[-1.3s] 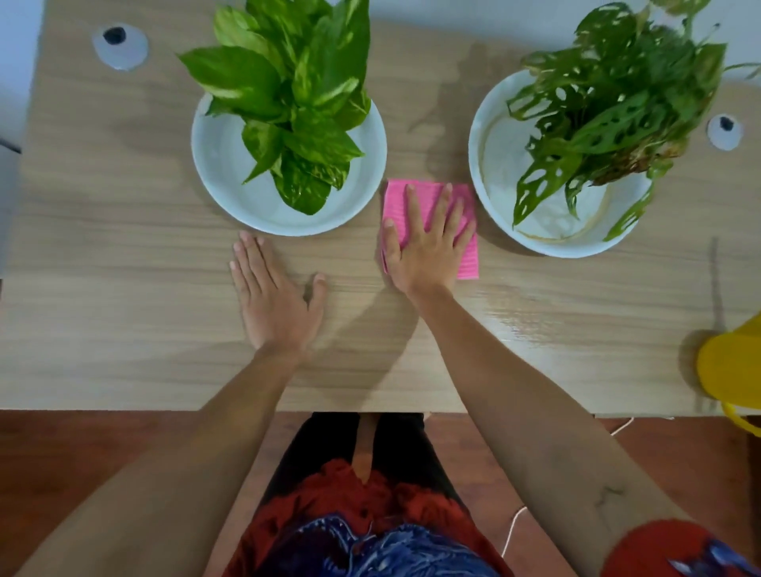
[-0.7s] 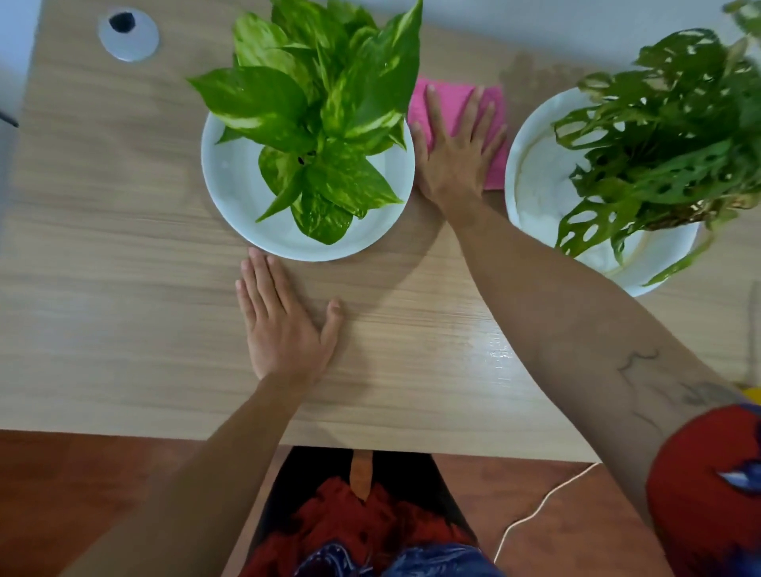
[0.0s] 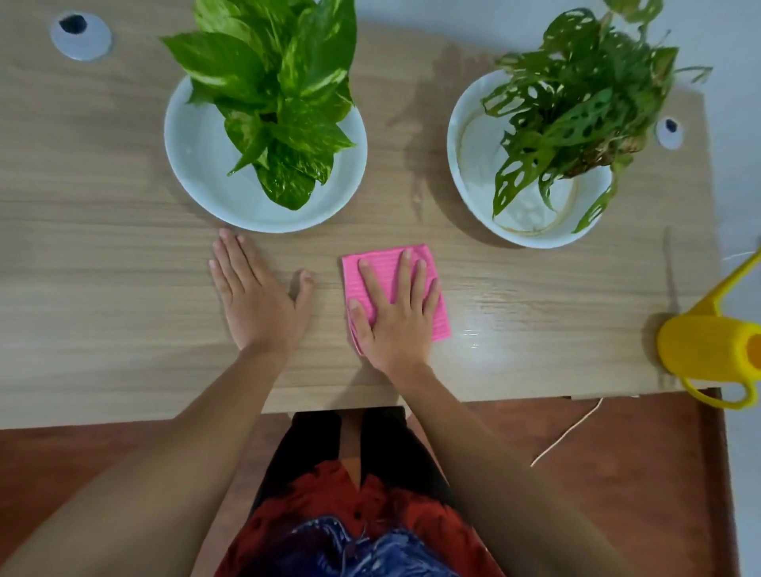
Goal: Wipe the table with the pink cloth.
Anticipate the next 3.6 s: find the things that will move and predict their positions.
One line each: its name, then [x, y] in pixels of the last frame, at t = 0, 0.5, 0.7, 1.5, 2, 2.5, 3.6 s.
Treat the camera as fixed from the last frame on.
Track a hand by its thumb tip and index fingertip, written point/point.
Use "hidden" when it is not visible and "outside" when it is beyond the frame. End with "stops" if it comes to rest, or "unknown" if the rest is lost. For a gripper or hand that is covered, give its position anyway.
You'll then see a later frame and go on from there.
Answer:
pink cloth: [396, 297] [406, 152] [404, 125] [549, 299] [601, 248] [493, 301] [307, 287]
left hand: [300, 273]/[234, 240] [301, 272]/[234, 239] [300, 272]/[233, 239] [398, 295]/[350, 256] [410, 295]/[363, 259] [270, 299]/[216, 266] [350, 294]/[328, 250]
right hand: [359, 302]/[373, 264] [367, 150]/[384, 117] [368, 123]/[384, 92] [515, 297]/[533, 266] [574, 234]/[594, 214] [460, 288]/[485, 261] [413, 287]/[418, 257]

